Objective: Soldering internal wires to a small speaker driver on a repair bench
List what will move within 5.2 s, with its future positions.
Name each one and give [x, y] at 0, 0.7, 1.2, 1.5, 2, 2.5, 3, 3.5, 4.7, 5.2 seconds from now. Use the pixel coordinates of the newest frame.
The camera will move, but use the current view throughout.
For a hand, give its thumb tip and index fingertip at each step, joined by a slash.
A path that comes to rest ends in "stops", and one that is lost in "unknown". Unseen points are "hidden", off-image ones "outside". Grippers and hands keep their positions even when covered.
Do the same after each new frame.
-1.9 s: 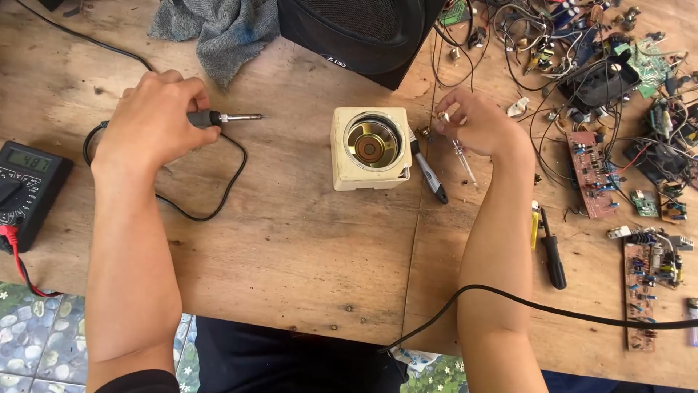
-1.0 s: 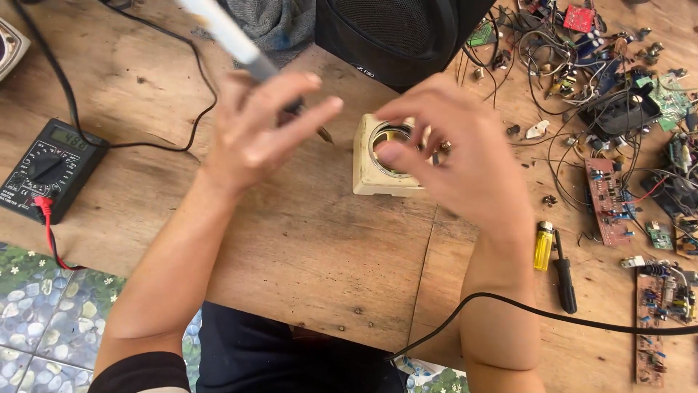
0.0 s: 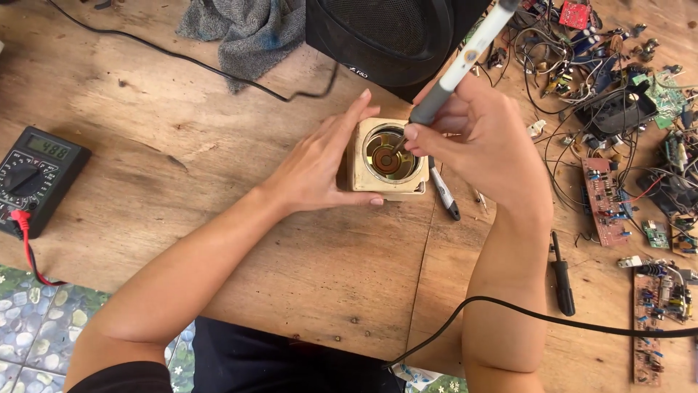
white and grey soldering iron: [458, 70] [452, 97] [462, 98] [462, 114] [464, 111] [454, 112] [457, 121] [458, 118] [456, 123] [447, 124]
left hand: [384, 204]/[366, 94] [363, 218]/[374, 134] stops
right hand: [406, 133]/[417, 114] [407, 137]/[405, 125] [413, 132]/[415, 131] [411, 136]/[418, 132] [419, 125]/[424, 133] [410, 126]/[416, 135] [416, 139]/[416, 135] [422, 141]/[424, 127] [414, 147]/[420, 136] [404, 144]/[412, 139]

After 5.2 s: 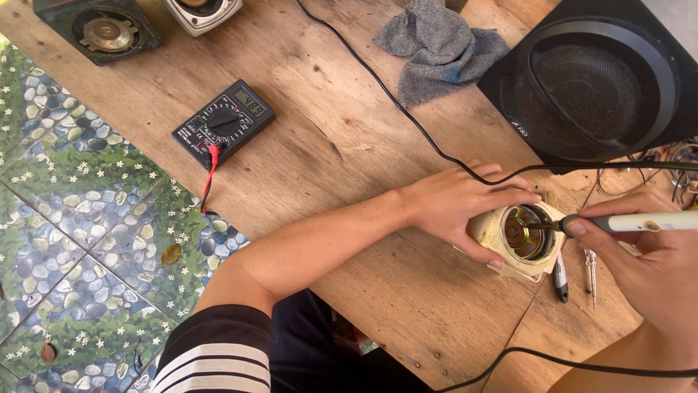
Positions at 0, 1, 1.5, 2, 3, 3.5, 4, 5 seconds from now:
white and grey soldering iron: [635, 223] [656, 212] [646, 204] [656, 209] [661, 214] [645, 209] [651, 211] [641, 211]
right hand: [574, 221]/[581, 219] [618, 200]/[628, 203] [613, 192]/[618, 195] [619, 194]/[634, 201] [622, 198]/[637, 203] [609, 194]/[618, 202] [616, 197]/[628, 204] [605, 206]/[617, 207]

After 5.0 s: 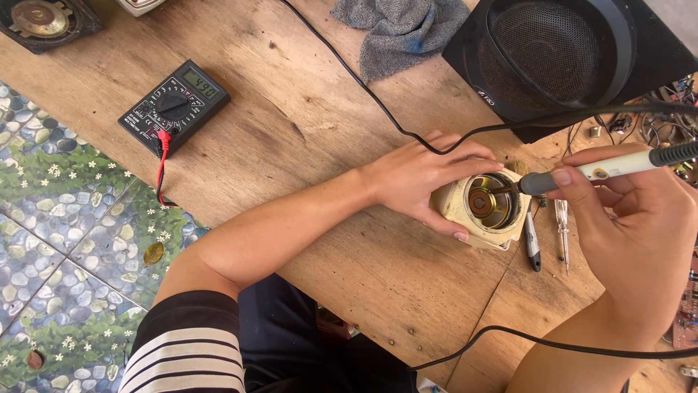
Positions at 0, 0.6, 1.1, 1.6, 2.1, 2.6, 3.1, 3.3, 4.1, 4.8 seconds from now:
white and grey soldering iron: [598, 171] [599, 181] [608, 178] [592, 163] [587, 164] [587, 166] [590, 164] [571, 164] [568, 166] [560, 169]
right hand: [563, 169]/[575, 169] [553, 180]/[561, 178] [546, 165]/[569, 184] [551, 150]/[545, 165] [542, 151]/[539, 167] [547, 155]/[541, 170] [548, 153]/[541, 167] [533, 153]/[532, 175] [524, 161]/[527, 176] [518, 165]/[520, 175]

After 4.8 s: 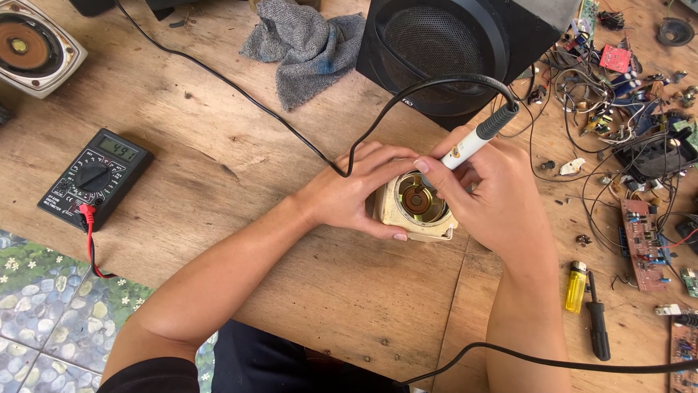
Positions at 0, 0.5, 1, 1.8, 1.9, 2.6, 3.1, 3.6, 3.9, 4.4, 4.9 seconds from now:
white and grey soldering iron: [458, 154] [458, 154] [456, 156] [456, 157] [455, 158] [454, 158] [454, 159] [454, 159] [462, 153] [491, 141] [480, 141]
right hand: [420, 159]/[428, 167] [418, 160]/[428, 167] [418, 160]/[428, 167] [418, 162]/[427, 170] [417, 163]/[426, 171] [416, 163]/[427, 169] [416, 165]/[427, 169] [416, 164]/[427, 168] [423, 161]/[430, 166] [451, 142]/[454, 154] [439, 144]/[447, 155]

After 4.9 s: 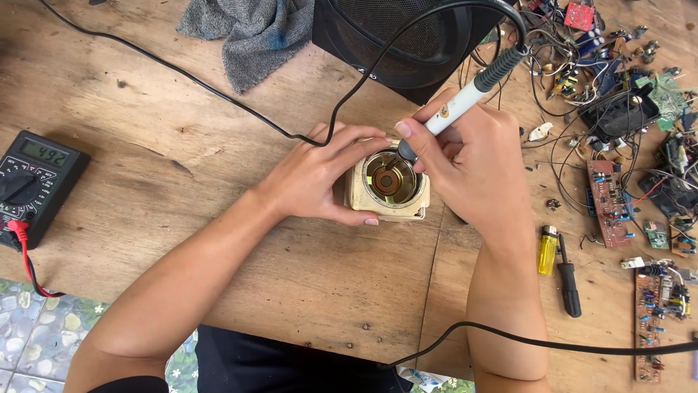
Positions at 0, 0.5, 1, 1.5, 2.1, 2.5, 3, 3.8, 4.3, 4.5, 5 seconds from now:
white and grey soldering iron: [446, 115] [437, 120] [445, 122] [449, 117] [447, 117] [443, 120] [431, 123] [437, 125] [443, 119] [449, 119] [449, 114]
right hand: [404, 121]/[413, 132] [393, 131]/[399, 138] [401, 132]/[406, 142] [404, 127]/[410, 138] [404, 122]/[412, 133] [399, 124]/[403, 133] [388, 131]/[399, 140] [392, 136]/[403, 147] [398, 130]/[408, 146] [403, 128]/[415, 141] [405, 120]/[417, 133]

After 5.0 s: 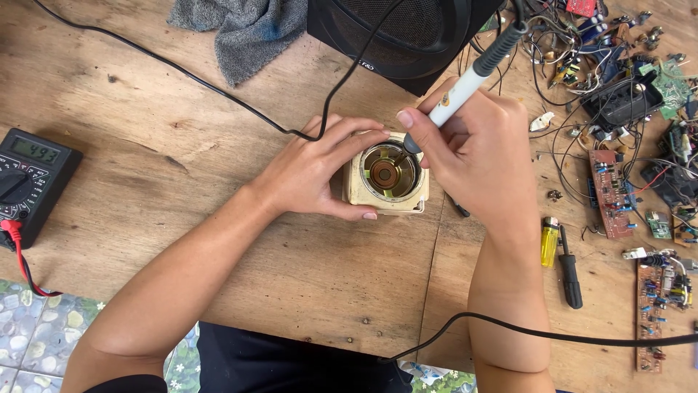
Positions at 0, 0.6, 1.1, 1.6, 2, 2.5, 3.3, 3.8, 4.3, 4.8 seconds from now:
white and grey soldering iron: [448, 104] [442, 107] [436, 111] [424, 114] [425, 114] [440, 108] [450, 100] [436, 105] [429, 112] [434, 112]
right hand: [403, 111]/[415, 124] [399, 113]/[408, 123] [388, 118]/[398, 132] [379, 121]/[395, 135] [380, 124]/[398, 138] [393, 119]/[401, 136] [404, 105]/[414, 123] [392, 109]/[403, 129] [384, 117]/[398, 135] [388, 122]/[402, 137]

